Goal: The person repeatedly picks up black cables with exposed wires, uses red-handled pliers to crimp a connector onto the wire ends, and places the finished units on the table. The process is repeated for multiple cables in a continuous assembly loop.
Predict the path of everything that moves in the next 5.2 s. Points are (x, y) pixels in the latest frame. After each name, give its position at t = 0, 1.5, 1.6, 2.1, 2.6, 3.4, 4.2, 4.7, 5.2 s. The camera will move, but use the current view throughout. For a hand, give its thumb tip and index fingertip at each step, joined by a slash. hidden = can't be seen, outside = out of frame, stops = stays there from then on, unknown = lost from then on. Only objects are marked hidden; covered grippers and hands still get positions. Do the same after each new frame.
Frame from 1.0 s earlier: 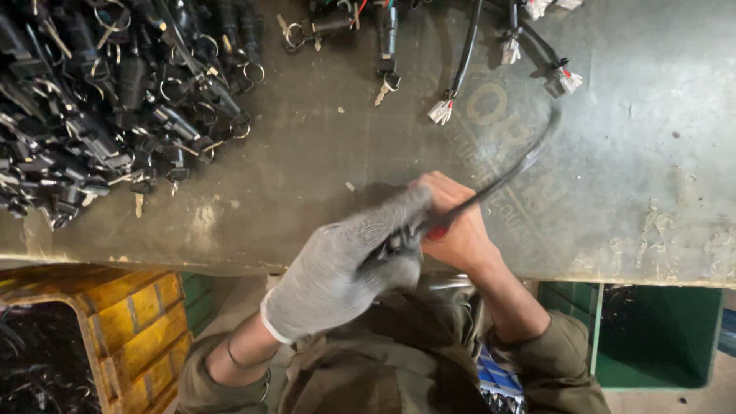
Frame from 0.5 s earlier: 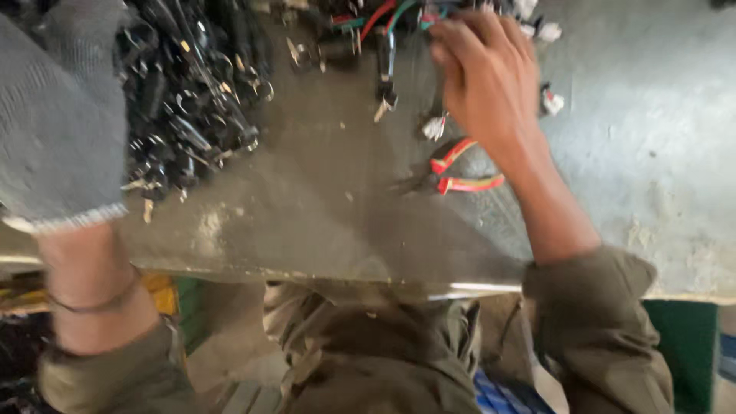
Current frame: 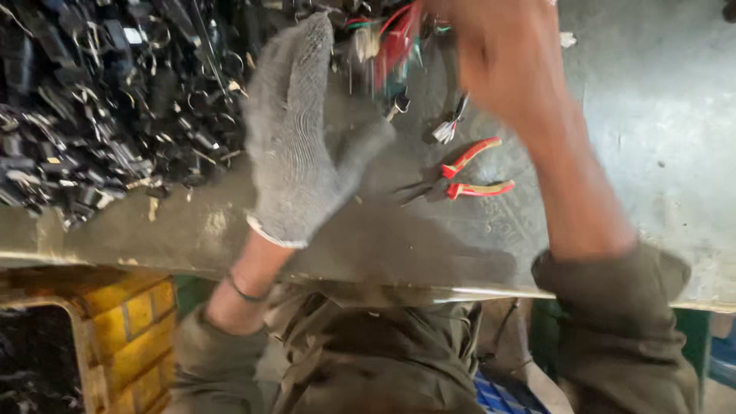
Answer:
red-handled pliers: (455, 181) (455, 181) (455, 181) (455, 181) (455, 181) (455, 181) (455, 181) (455, 181) (499, 199)
black cable with key switch: hidden (500, 267) (514, 253) (444, 186) (289, 218) (279, 253) (391, 155) (388, 116) (470, 142)
left hand: (377, 129)/(332, 55) (471, 287)/(477, 280) (466, 290)/(471, 287) (395, 224)/(403, 230) (396, 229)/(389, 206) (427, 247)/(394, 174) (414, 269)/(427, 235) (384, 204)/(389, 174) (378, 218)/(394, 201)

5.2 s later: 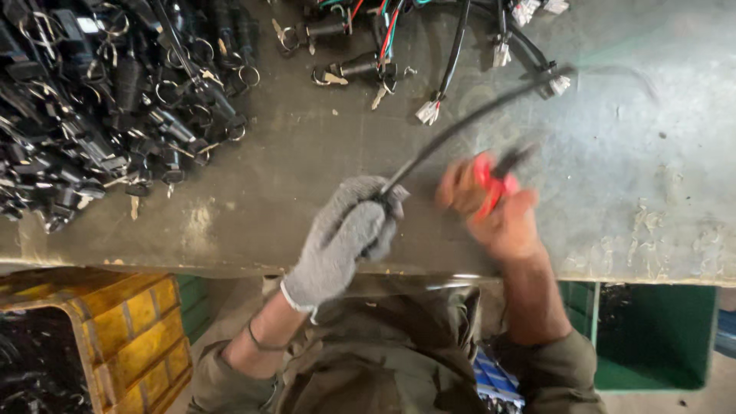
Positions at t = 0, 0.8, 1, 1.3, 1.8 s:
red-handled pliers: (495, 182) (418, 214) (422, 221) (422, 220) (430, 226)
black cable with key switch: (460, 124) (475, 144) (476, 152) (456, 155) (489, 199)
left hand: (369, 208)/(386, 189) (401, 252)/(379, 180) (397, 245)/(375, 182) (384, 230)/(373, 181) (407, 268)/(402, 194)
right hand: (431, 204)/(441, 185) (403, 219)/(411, 200) (400, 218)/(420, 202) (407, 227)/(420, 206) (402, 215)/(414, 193)

